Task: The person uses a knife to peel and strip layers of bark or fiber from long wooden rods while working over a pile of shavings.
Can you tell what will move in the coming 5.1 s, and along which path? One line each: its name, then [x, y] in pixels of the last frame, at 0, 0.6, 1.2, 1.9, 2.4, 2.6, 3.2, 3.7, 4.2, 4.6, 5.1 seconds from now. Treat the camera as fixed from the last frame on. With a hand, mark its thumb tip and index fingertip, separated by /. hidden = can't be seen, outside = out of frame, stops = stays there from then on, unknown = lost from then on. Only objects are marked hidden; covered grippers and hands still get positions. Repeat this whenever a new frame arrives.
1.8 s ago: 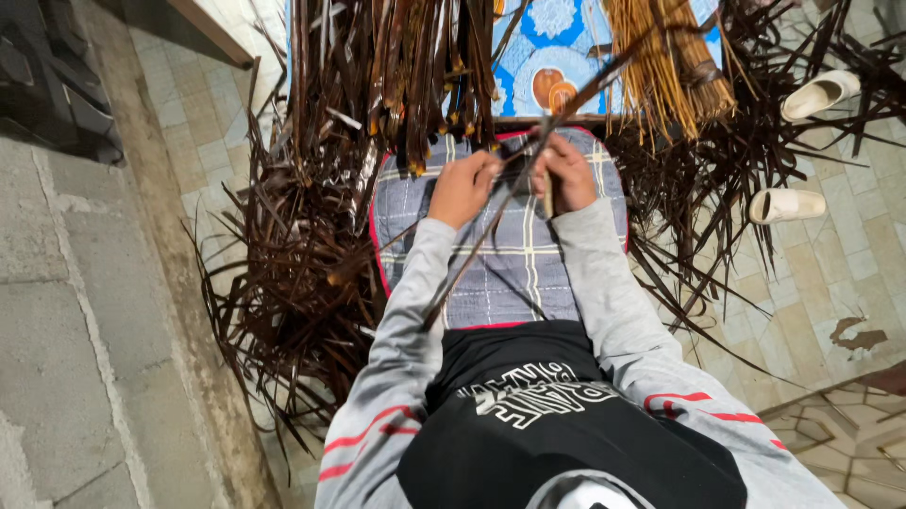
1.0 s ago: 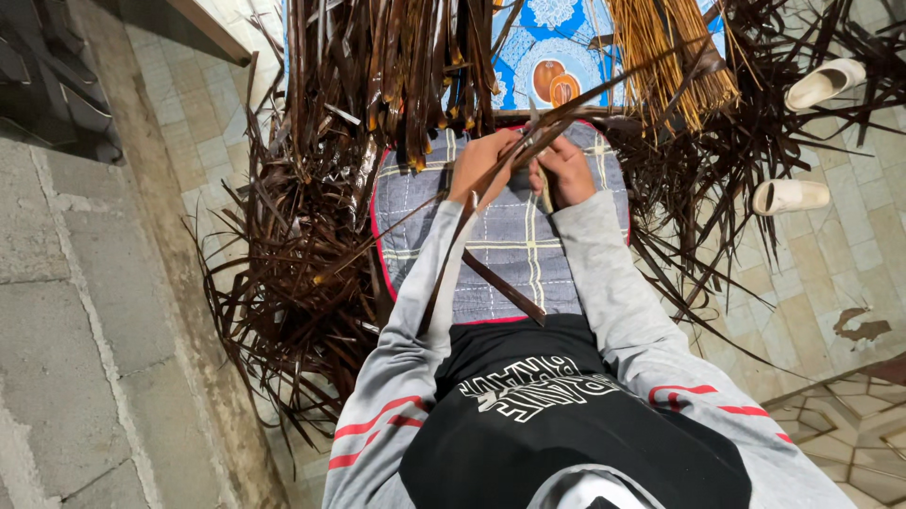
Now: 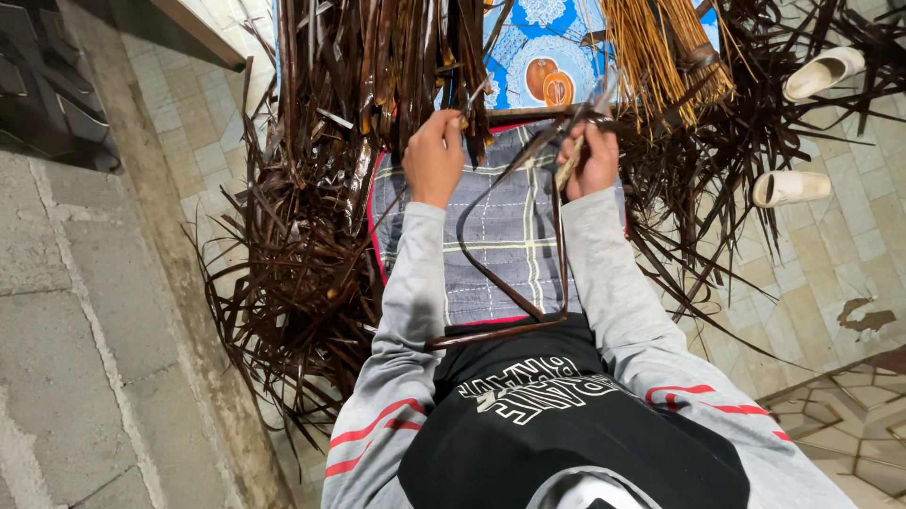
small knife with pale handle: [585, 130] [558, 143] [557, 151] [575, 140] [560, 122] [530, 139] [550, 148] [552, 143] [541, 142] stops
thin palm rib rod: [442, 153] [450, 199] [453, 194] [477, 206] [488, 194] [496, 205] [468, 189] [487, 231] [491, 209] [507, 206] [499, 164]
long dark brown leaf strip: [555, 141] [535, 164] [535, 153] [562, 166] [602, 157] [689, 197] [607, 216] [607, 216] [607, 216] hidden hidden
left hand: [454, 122]/[459, 116] [548, 188]/[498, 149] [537, 130]/[530, 118] [576, 186]/[551, 175] [611, 163]/[613, 147] [669, 201]/[678, 191] [547, 179]/[531, 115] [566, 209]/[553, 227] [536, 193]/[523, 196] [651, 135]/[635, 126] [522, 171]/[507, 134]
right hand: [590, 120]/[593, 113] [559, 125]/[562, 108] [565, 123]/[552, 108] [556, 131]/[568, 115] [562, 124]/[549, 118] [520, 139]/[522, 123] [539, 132]/[531, 118] [538, 129]/[532, 118] [519, 143]/[519, 128] [516, 127]/[513, 107] [527, 139]/[519, 120]

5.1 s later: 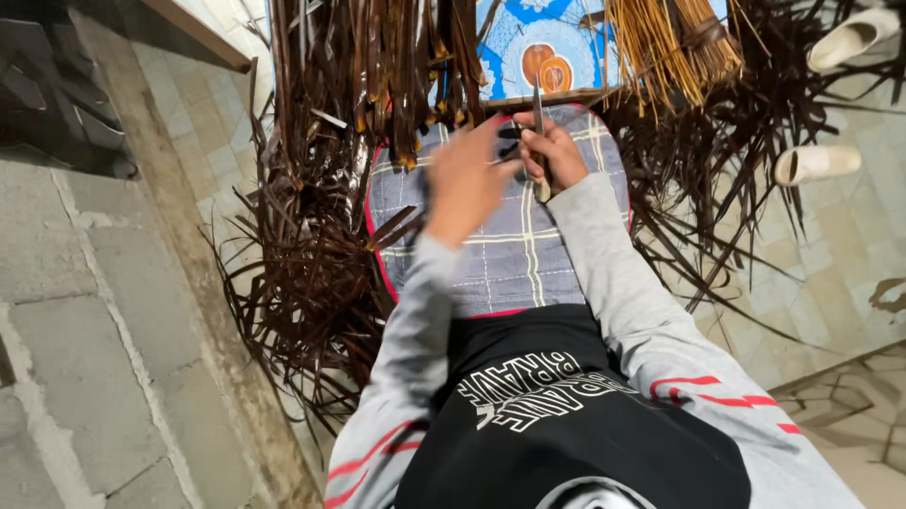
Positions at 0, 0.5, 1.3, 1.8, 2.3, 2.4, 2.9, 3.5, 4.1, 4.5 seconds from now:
small knife with pale handle: [539, 134] [536, 139] [516, 154] [506, 163] [508, 161] [507, 161] [504, 161] [494, 164] [494, 171] [516, 161]
thin palm rib rod: [495, 160] [479, 150] [513, 137] [511, 138] [518, 134] [518, 135] [517, 132] [508, 135] [515, 136] [522, 134]
left hand: [519, 167]/[502, 129] [483, 173]/[487, 159] [494, 170]/[501, 169] [492, 165]/[493, 158] [498, 171]/[497, 159] [499, 170]/[497, 159] [493, 162]/[490, 158] [493, 168]/[488, 159] [490, 174]/[485, 171] [494, 173]/[500, 165]
right hand: [525, 133]/[517, 114] [538, 123]/[512, 115] [512, 157]/[503, 132] [502, 171]/[494, 145] [504, 163]/[497, 149] [504, 162]/[496, 149] [502, 164]/[493, 140] [497, 174]/[487, 144] [493, 181]/[489, 145] [510, 152]/[502, 145]

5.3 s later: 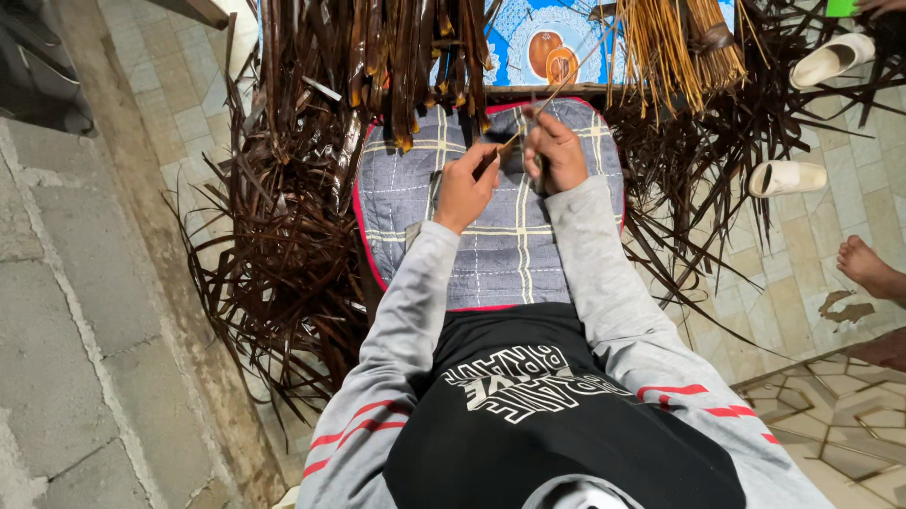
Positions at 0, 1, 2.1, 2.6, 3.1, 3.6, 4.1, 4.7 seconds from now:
small knife with pale handle: [538, 134] [549, 127] [551, 126] [549, 127] [552, 124] [548, 124] [554, 121] [574, 127]
thin palm rib rod: [528, 123] [521, 126] [526, 126] [518, 129] [511, 137] [515, 130] [512, 137] [498, 147]
left hand: [498, 162]/[506, 155] [484, 155]/[495, 130] [524, 140]/[529, 114] [503, 145]/[521, 126] [528, 132]/[529, 113] [524, 132]/[523, 119] [500, 140]/[512, 136] [491, 150]/[496, 149]
right hand: [529, 131]/[528, 104] [540, 121]/[540, 94] [548, 119]/[544, 93] [544, 120]/[539, 94] [551, 116]/[547, 91] [542, 119]/[540, 93] [551, 115]/[546, 91] [586, 101]/[579, 82]

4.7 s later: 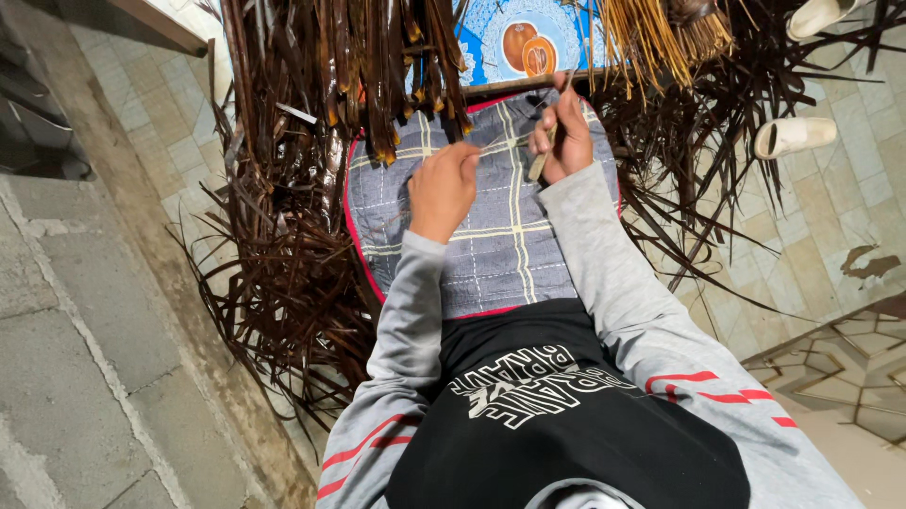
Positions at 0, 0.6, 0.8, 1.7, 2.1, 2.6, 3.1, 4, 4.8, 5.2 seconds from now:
small knife with pale handle: [556, 120] [533, 131] [576, 112] [528, 132] [531, 132] [565, 117] [498, 147] [510, 140] [507, 147] [533, 128]
thin palm rib rod: [478, 151] [490, 143] [452, 165] [483, 160] [475, 160] [471, 186] [492, 133] [488, 141] [495, 137] [492, 147]
left hand: [472, 156]/[478, 153] [481, 158]/[488, 154] [448, 175]/[449, 174] [484, 170]/[489, 159] [473, 170]/[481, 165] [463, 205]/[464, 209] [486, 148]/[486, 139] [471, 155]/[477, 147] [489, 150]/[496, 142] [472, 160]/[483, 151]
right hand: [565, 93]/[556, 73] [513, 123]/[507, 117] [564, 92]/[555, 91] [506, 125]/[498, 123] [517, 121]/[501, 116] [561, 96]/[546, 97] [497, 145]/[476, 117] [505, 144]/[499, 110] [509, 143]/[499, 116] [537, 117]/[521, 95]

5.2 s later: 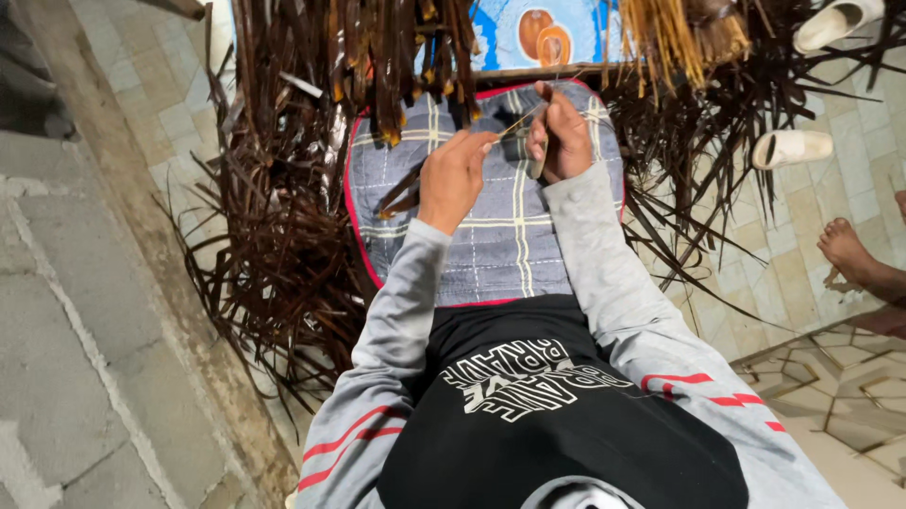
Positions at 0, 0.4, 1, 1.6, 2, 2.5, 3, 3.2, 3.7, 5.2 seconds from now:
small knife with pale handle: [546, 119] [551, 113] [545, 118] [554, 116] [527, 131] [554, 116] [581, 108] [551, 115] [577, 113] [537, 120]
thin palm rib rod: [504, 134] [495, 136] [503, 129] [498, 134] [501, 130] [498, 135] [493, 139] [496, 136] [491, 139] [439, 169]
left hand: [482, 147]/[495, 138] [469, 145]/[481, 144] [486, 136]/[503, 125] [481, 144]/[493, 134] [482, 140]/[495, 133] [506, 136]/[512, 126] [489, 136]/[496, 136] [503, 138]/[513, 131] [490, 136]/[498, 134] [512, 126]/[513, 108]
right hand: [551, 108]/[536, 84] [550, 109]/[534, 94] [549, 107]/[533, 93] [559, 100]/[543, 92] [531, 120]/[516, 103] [560, 101]/[541, 92] [600, 85]/[578, 70] [556, 103]/[537, 89] [596, 89]/[573, 68] [543, 111]/[524, 84]

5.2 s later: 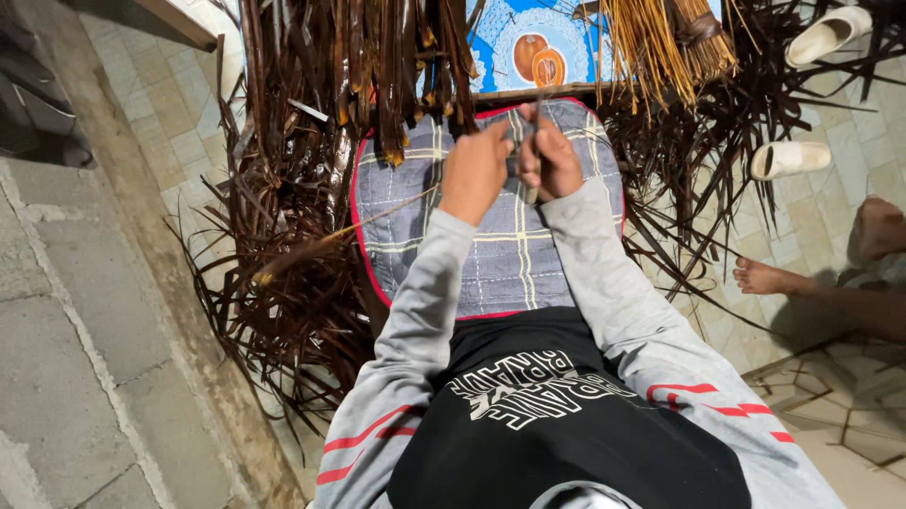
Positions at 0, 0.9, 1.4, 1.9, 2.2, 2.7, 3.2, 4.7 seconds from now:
small knife with pale handle: [535, 139] [535, 155] [537, 140] [534, 144] [535, 140] [518, 146] [530, 139] [520, 151]
thin palm rib rod: [442, 188] [432, 83] [522, 184] [489, 152] [493, 144] [501, 151] [504, 153] [501, 161]
left hand: [511, 145]/[511, 128] [456, 86]/[448, 79] [515, 199]/[519, 191] [489, 151]/[490, 149] [487, 145]/[491, 144] [494, 150]/[498, 155] [496, 160]/[500, 157] [492, 169]/[500, 167]
right hand: [540, 130]/[521, 105] [545, 165]/[500, 147] [545, 123]/[520, 124] [543, 129]/[511, 116] [539, 135]/[516, 109] [507, 149]/[499, 118] [519, 138]/[519, 101] [520, 155]/[514, 120]

